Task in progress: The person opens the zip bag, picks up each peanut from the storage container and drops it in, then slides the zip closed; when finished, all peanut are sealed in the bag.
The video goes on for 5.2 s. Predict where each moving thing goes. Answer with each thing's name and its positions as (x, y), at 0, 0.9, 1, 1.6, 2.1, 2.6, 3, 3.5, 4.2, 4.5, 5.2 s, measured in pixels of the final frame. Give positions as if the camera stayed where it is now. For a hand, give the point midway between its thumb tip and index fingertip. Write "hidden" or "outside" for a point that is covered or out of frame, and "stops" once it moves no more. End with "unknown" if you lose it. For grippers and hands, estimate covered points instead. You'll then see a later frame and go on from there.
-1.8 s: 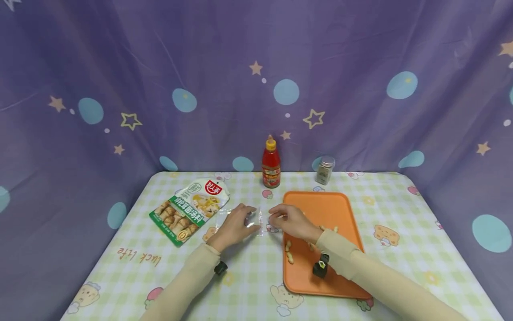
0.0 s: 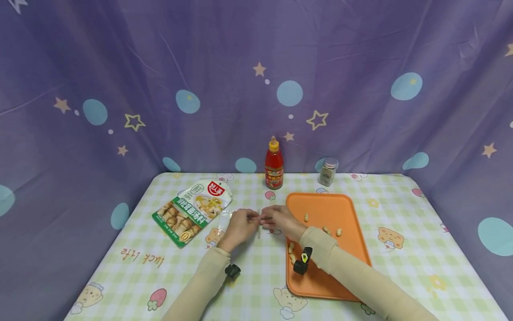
clear zip bag: (242, 223) (245, 225) (244, 225) (246, 225) (249, 226) (250, 227) (250, 227) (254, 225) stops
left hand: (253, 217) (254, 218) (255, 219) (254, 217) (257, 219) (256, 220) (256, 220) (252, 218) (256, 210) (265, 218) (266, 219)

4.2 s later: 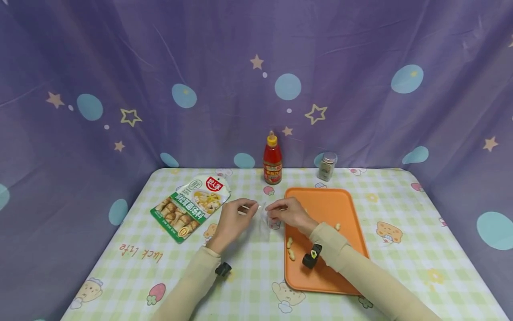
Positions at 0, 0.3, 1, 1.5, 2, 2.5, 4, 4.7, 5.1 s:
peanut in shell: hidden hidden hidden hidden hidden hidden (289, 217) (289, 215) (285, 207)
left hand: (254, 205) (263, 214) (264, 215) (267, 217) (267, 217) (266, 214) stops
right hand: (261, 211) (261, 209) (263, 208) (257, 216) (262, 212) (264, 205) (283, 214) (283, 217) (279, 209)

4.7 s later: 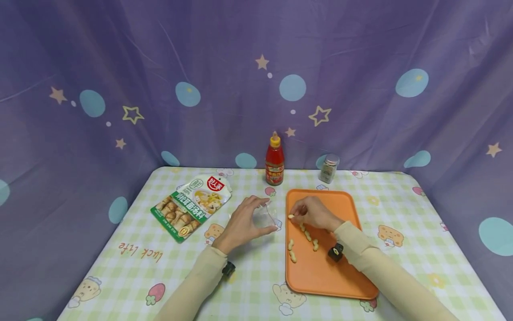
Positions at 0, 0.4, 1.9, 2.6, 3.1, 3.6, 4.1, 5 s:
peanut in shell: hidden hidden (307, 215) (307, 213) (305, 212) (290, 206) (273, 208) hidden
right hand: (285, 218) (281, 210) (291, 205) (301, 211) (299, 210) (285, 207) (266, 210) (278, 208)

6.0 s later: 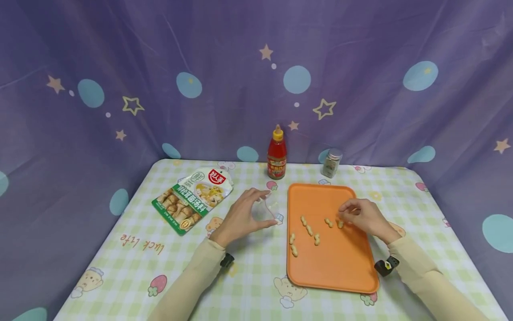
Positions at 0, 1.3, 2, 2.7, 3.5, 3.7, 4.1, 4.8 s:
peanut in shell: (341, 224) (338, 218) (310, 211) (276, 206) hidden hidden hidden hidden
right hand: (333, 214) (331, 220) (304, 212) (270, 207) (278, 205) (287, 205) (311, 209) (323, 221)

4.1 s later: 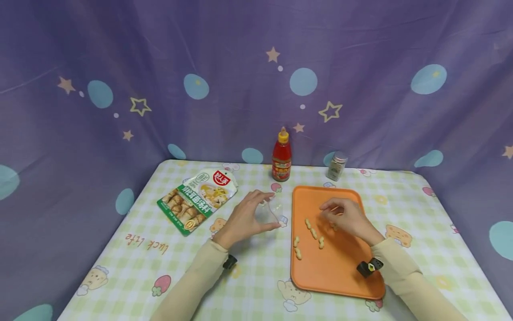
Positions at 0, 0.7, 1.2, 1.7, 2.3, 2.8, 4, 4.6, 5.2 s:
peanut in shell: hidden (332, 224) (332, 225) (329, 223) (309, 219) (285, 210) hidden hidden hidden
right hand: (316, 212) (327, 224) (327, 226) (324, 225) (303, 221) (280, 212) (284, 213) (312, 228) (313, 239)

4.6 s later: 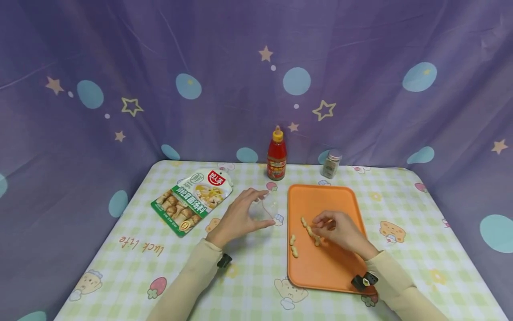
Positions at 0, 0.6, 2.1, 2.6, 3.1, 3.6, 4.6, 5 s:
peanut in shell: (317, 241) (316, 237) (283, 208) (272, 205) hidden hidden hidden hidden
right hand: (307, 227) (309, 237) (276, 210) (266, 207) (266, 205) (286, 211) (303, 230) (302, 236)

